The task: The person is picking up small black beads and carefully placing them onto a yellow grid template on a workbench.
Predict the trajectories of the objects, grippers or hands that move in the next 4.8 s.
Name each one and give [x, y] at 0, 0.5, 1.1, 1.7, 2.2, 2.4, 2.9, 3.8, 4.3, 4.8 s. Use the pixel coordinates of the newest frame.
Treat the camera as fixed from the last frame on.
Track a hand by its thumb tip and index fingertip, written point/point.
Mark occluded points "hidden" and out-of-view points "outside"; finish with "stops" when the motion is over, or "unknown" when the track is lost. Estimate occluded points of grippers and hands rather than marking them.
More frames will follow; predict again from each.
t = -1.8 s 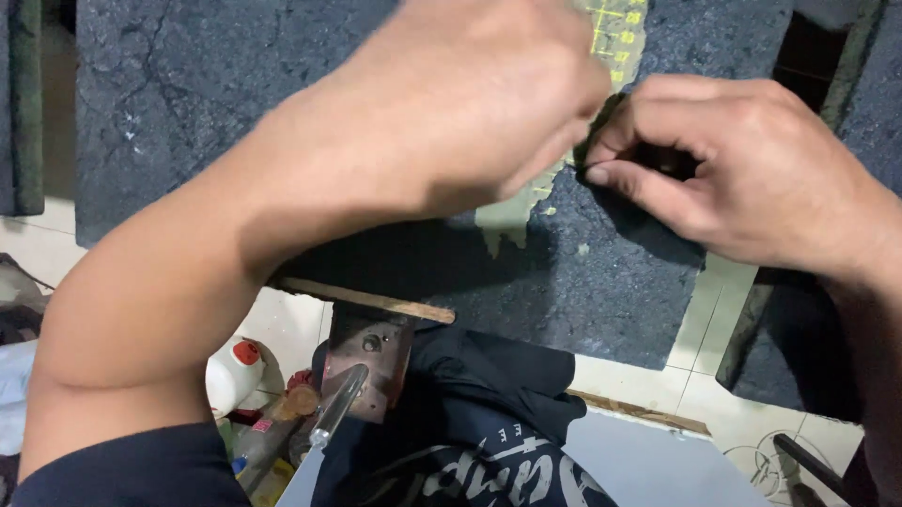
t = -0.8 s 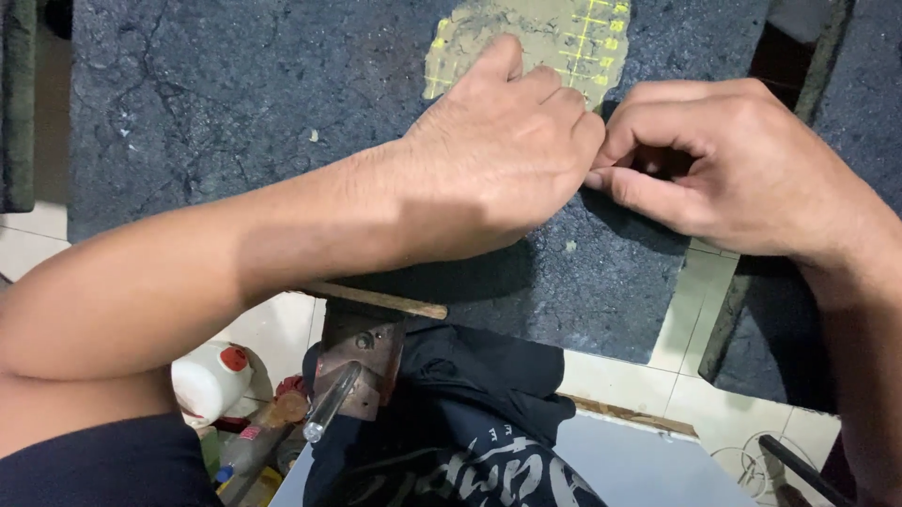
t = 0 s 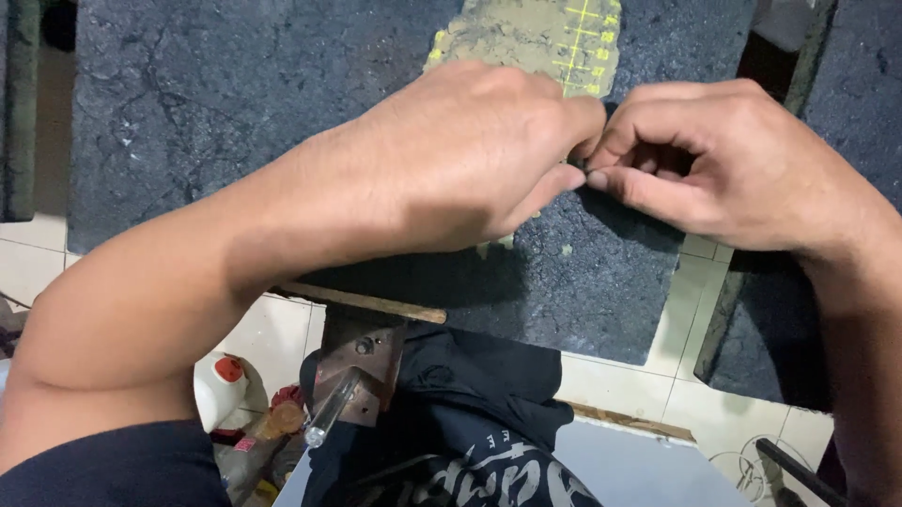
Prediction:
small black residue scrap: [579, 166] [647, 128] [648, 103] [661, 91] [648, 103] [645, 105] [640, 112] [640, 107] [639, 112] [668, 71]
left hand: [572, 180]/[568, 153] [579, 178]/[575, 151] [561, 157]/[578, 152] [604, 152]/[584, 152] [580, 158]/[589, 165] [593, 147]/[594, 153] [557, 154]/[575, 169] [597, 167]/[583, 168] [569, 144]/[583, 164] [655, 93]/[693, 56]
right hand: [596, 181]/[607, 178] [665, 128]/[660, 119] [651, 107]/[651, 99] [650, 105]/[674, 97] [640, 119]/[668, 111] [638, 116]/[667, 114] [636, 130]/[665, 126] [649, 112]/[652, 110] [651, 121]/[649, 114] [680, 66]/[670, 77]

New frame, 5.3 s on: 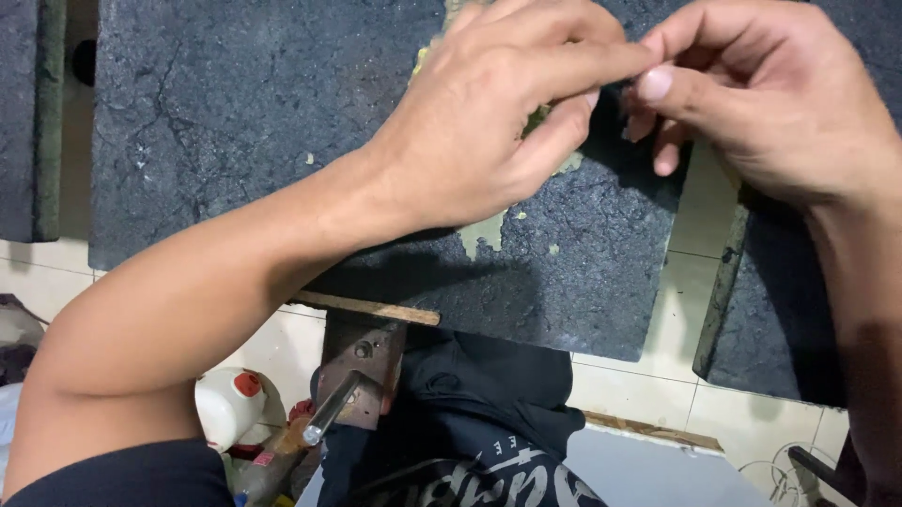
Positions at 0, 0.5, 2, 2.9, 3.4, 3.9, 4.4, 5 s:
left hand: [582, 86]/[658, 70] [573, 117]/[687, 22] [652, 107]/outside [714, 181]/[754, 9] [677, 102]/[616, 76] [597, 98]/[572, 71] [420, 115]/[411, 117] [434, 177]/[386, 87]
right hand: [635, 85]/[632, 81] [672, 36]/[661, 57] [687, 46]/[680, 91] [674, 61]/[684, 151] [633, 112]/[652, 77] [681, 65]/[619, 61] [650, 41]/[619, 55] [630, 59]/[601, 72]

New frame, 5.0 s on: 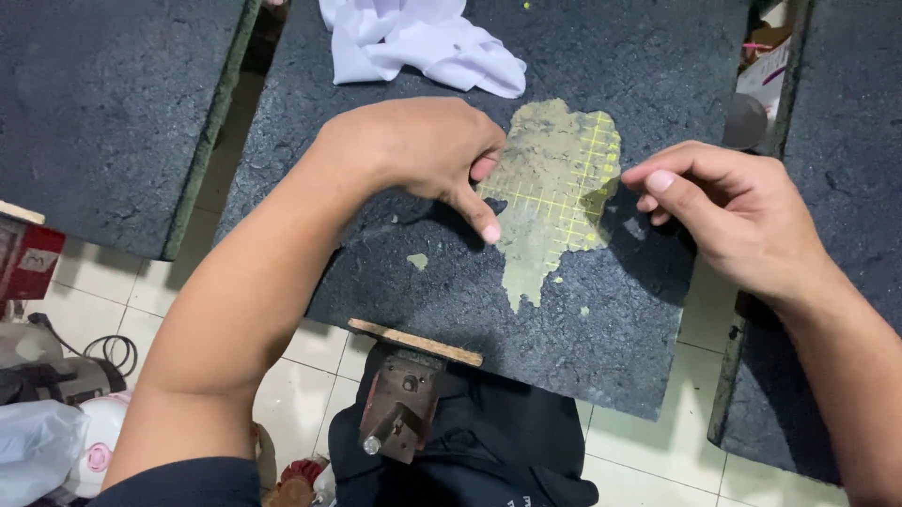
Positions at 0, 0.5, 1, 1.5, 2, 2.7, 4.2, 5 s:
left hand: [491, 246]/[462, 178] [467, 234]/[500, 200] [464, 233]/[470, 212] [450, 242]/[459, 228] [451, 237]/[512, 186] [445, 208]/[447, 227] [425, 247]/[460, 227] [459, 182]/[449, 144]
right hand: [649, 177]/[626, 183] [636, 189]/[615, 192] [631, 196]/[613, 195] [624, 202]/[603, 201] [623, 206]/[603, 202] [622, 209]/[601, 206] stops

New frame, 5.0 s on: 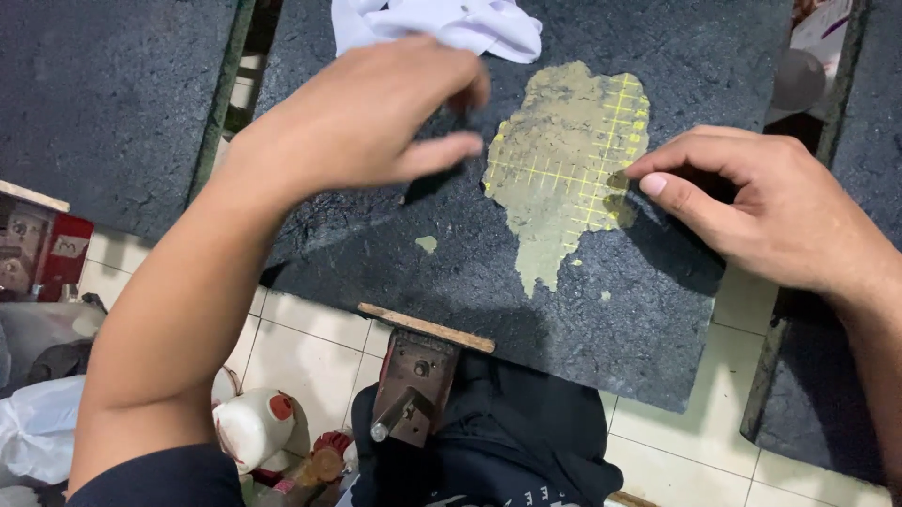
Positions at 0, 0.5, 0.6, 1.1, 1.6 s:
left hand: [473, 153]/[462, 112] [595, 27]/[613, 10] [586, 67]/[615, 48] [476, 201]/[501, 177] [483, 190]/[474, 188]

